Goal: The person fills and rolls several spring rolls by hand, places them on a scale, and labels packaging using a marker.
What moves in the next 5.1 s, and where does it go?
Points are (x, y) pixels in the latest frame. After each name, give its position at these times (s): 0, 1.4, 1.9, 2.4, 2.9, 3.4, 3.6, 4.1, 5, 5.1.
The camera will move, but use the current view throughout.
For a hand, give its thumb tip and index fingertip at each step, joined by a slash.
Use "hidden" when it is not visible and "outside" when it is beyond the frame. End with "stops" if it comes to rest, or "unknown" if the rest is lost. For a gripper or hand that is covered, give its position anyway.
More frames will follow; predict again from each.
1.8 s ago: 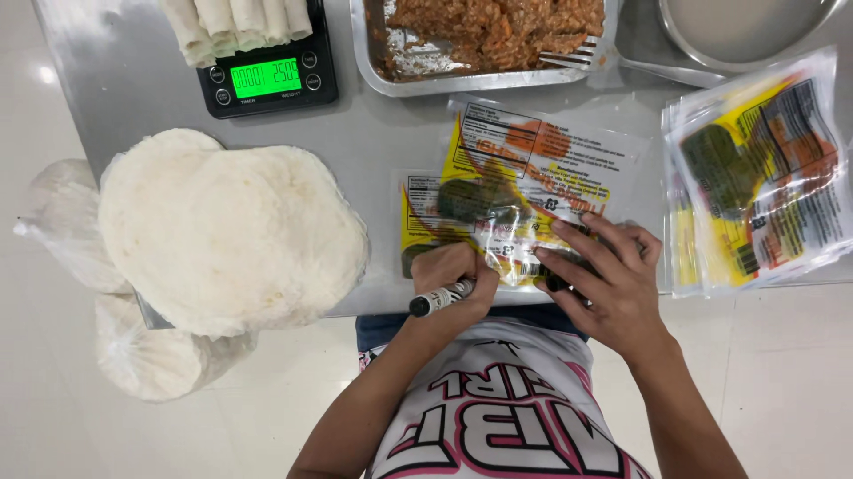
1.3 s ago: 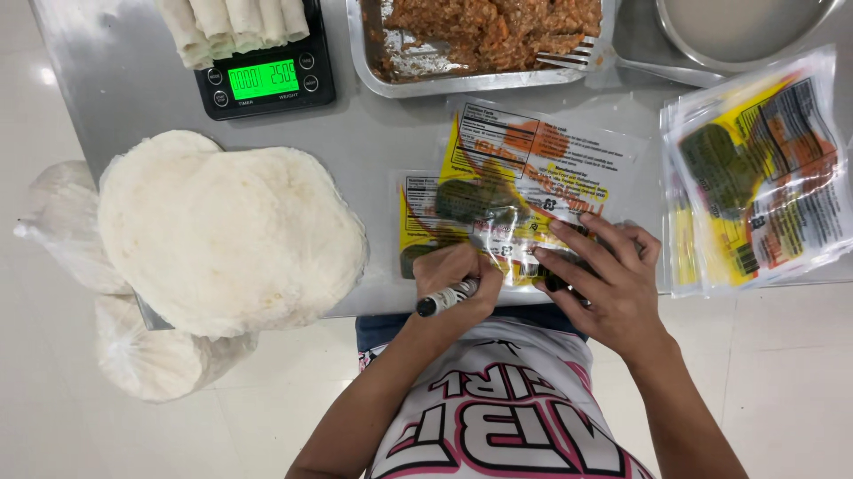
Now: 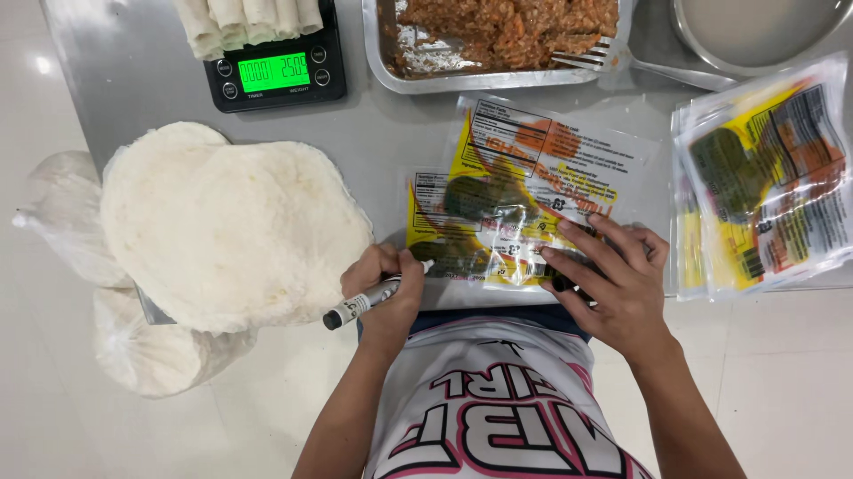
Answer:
black and white marker: (371, 298) (336, 309) (351, 314) (453, 255) outside stops
yellow printed plastic bag: (546, 170) (546, 170) (546, 170) (546, 170) (550, 195) (485, 338) (403, 291) (372, 219) (304, 204) (304, 204)
left hand: (402, 246)/(395, 283) (377, 260)/(364, 296) (414, 269)/(386, 295) (518, 283)/(491, 266) (500, 205)/(493, 218) (469, 283)/(423, 245) (359, 302)/(352, 281) (262, 228)/(266, 262) outside outside
right hand: (548, 274)/(544, 258) (547, 273)/(542, 257) (507, 318)/(522, 290) (542, 298)/(544, 314) (737, 170)/(749, 139) (478, 438)/(426, 288) (490, 365)/(416, 266) (432, 211)/(460, 235) outside outside

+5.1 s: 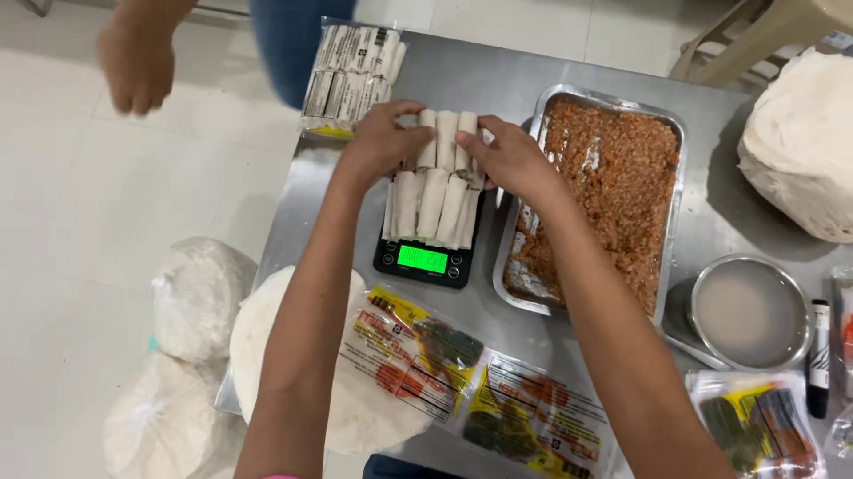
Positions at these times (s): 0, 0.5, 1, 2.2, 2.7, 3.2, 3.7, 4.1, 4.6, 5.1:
bunch of spring rolls: (445, 140) (590, 281) (566, 379) (593, 397) (593, 399) (593, 402) (599, 420) (600, 413) stops
left hand: (433, 130)/(425, 109) (577, 278)/(561, 208) (552, 379)/(547, 336) (578, 405)/(575, 356) (540, 382)/(548, 357) (567, 410)/(569, 369) (573, 421)/(600, 445) (580, 434)/(579, 391) (552, 386)/(551, 350) (550, 388)/(550, 349)
right hand: (454, 133)/(472, 122) (615, 290)/(617, 243) (587, 391)/(604, 358) (639, 408)/(631, 377) (602, 412)/(599, 372) (593, 395)/(593, 363) (600, 415)/(588, 382) (595, 421)/(596, 380) (592, 410)/(601, 381) (593, 408)/(595, 380)

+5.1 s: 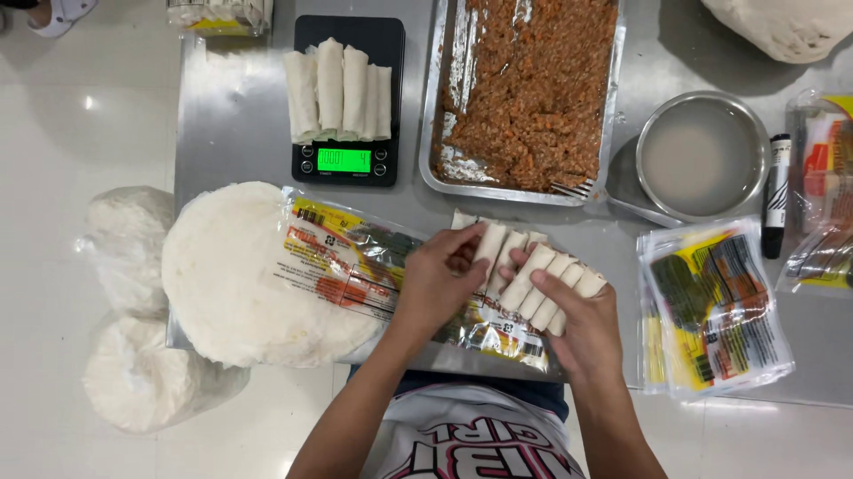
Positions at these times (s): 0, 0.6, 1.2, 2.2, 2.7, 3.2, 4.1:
yellow printed plastic bag: (346, 255) (346, 255) (346, 255) (353, 269) (371, 257) (369, 253) (354, 300)
bunch of spring rolls: (536, 277) (535, 275) (520, 279) (539, 280) (429, 382) (439, 349) (447, 319)
left hand: (488, 265)/(485, 226) (461, 245)/(455, 214) (482, 277)/(476, 239) (416, 375)/(405, 333) (390, 319)/(365, 300) (403, 305)/(390, 318) (437, 370)/(439, 349)
right hand: (524, 274)/(530, 248) (536, 284)/(549, 253) (508, 279)/(524, 249) (548, 316)/(581, 251) (448, 397)/(438, 333) (456, 369)/(458, 310) (455, 335)/(473, 281)

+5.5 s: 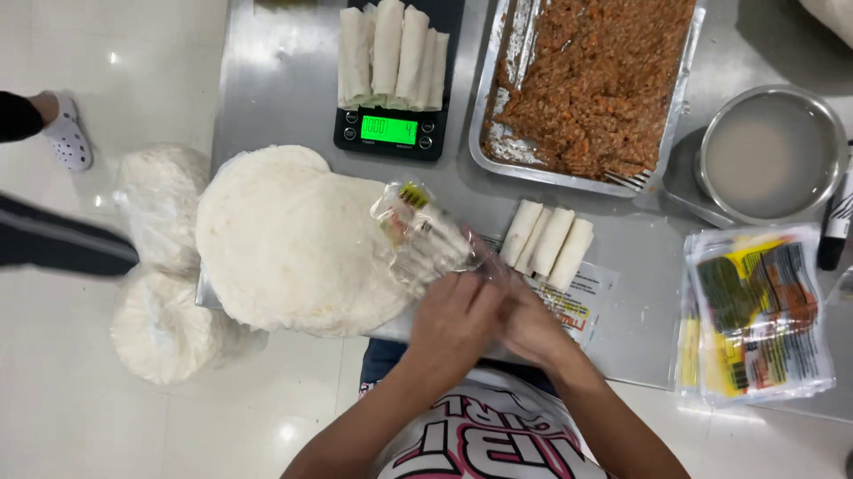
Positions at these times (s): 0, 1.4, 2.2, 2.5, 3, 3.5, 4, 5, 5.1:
bunch of spring rolls: (433, 250) (589, 264) (609, 274) (598, 277) (600, 284) (602, 281) (614, 288) (634, 301) (632, 298)
left hand: (492, 298)/(497, 301) (579, 279)/(579, 227) (618, 315)/(628, 272) (523, 252)/(522, 215) (562, 280)/(568, 249) (563, 282)/(573, 249) (554, 266)/(559, 228) (580, 273)/(588, 237) (585, 276)/(587, 243)
right hand: (484, 283)/(473, 268) (596, 287)/(628, 232) (621, 265)/(615, 237) (601, 263)/(601, 235) (580, 273)/(588, 240) (585, 265)/(594, 236) (590, 272)/(609, 242) (627, 292)/(650, 262) (618, 290)/(640, 259)

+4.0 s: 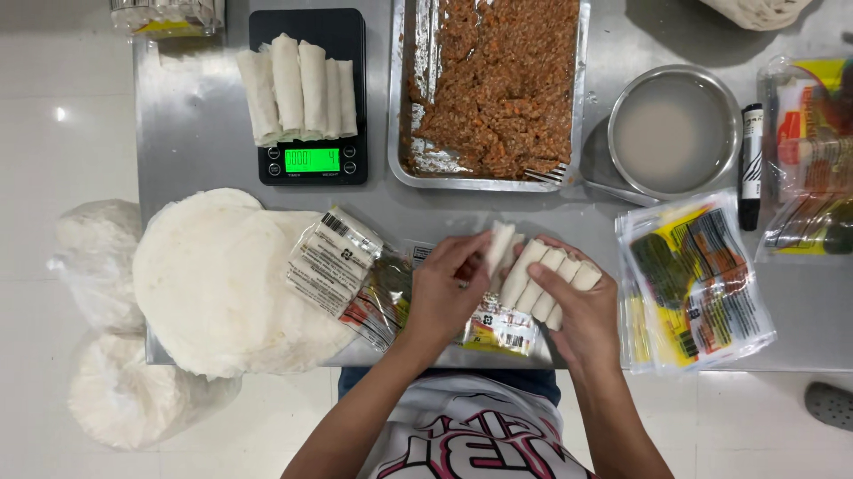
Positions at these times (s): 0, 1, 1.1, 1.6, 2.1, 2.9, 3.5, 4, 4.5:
yellow printed plastic bag: (352, 274) (352, 274) (352, 274) (352, 274) (352, 274) (366, 279) (392, 274) (371, 266) (373, 273)
bunch of spring rolls: (544, 279) (567, 288) (564, 286) (539, 293) (515, 314) (458, 309) (404, 280) (376, 268) (372, 274)
left hand: (488, 266)/(486, 229) (514, 269)/(514, 234) (517, 272)/(514, 239) (493, 268)/(499, 238) (505, 330)/(489, 276) (412, 331)/(360, 301) (405, 321)/(405, 267) (452, 299)/(459, 284) (399, 340)/(386, 311)
right hand: (516, 269)/(534, 236) (559, 281)/(579, 247) (550, 280)/(570, 247) (527, 296)/(547, 267) (536, 341)/(552, 284) (473, 331)/(495, 280) (443, 320)/(454, 265) (460, 302)/(447, 274) (443, 306)/(446, 272)

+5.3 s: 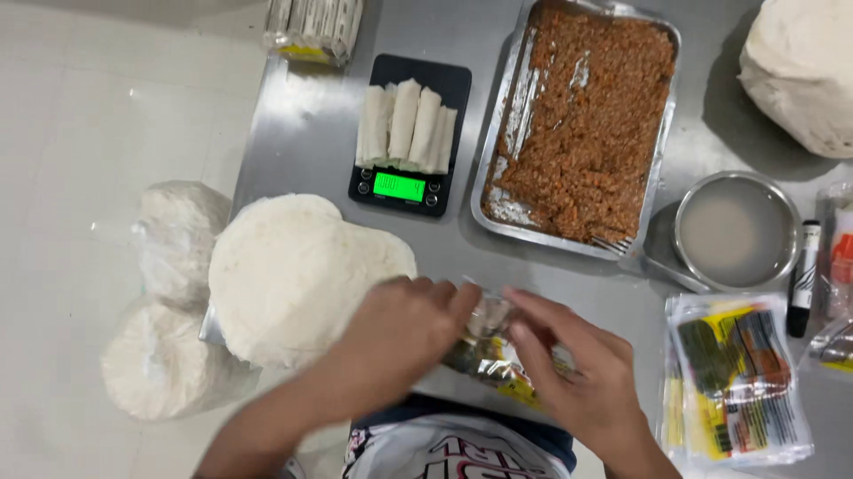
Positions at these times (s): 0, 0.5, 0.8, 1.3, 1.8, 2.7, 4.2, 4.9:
yellow printed plastic bag: (473, 319) (440, 87) outside (417, 20) stops
yellow printed plastic bag: (504, 362) (504, 362) (507, 344) (598, 331) (490, 321) (408, 299) stops
bunch of spring rolls: hidden hidden outside (417, 19) stops
bunch of spring rolls: (405, 128) (405, 128) (405, 128) (405, 128) (405, 128) (422, 154) (569, 317) (593, 331)
right hand: (525, 328)/(513, 298) (584, 340)/(577, 318) (532, 353)/(531, 320) (600, 370)/(588, 346) (543, 334)/(541, 359) (449, 214)/(438, 98) (586, 349)/(614, 302) (652, 337)/(643, 311)

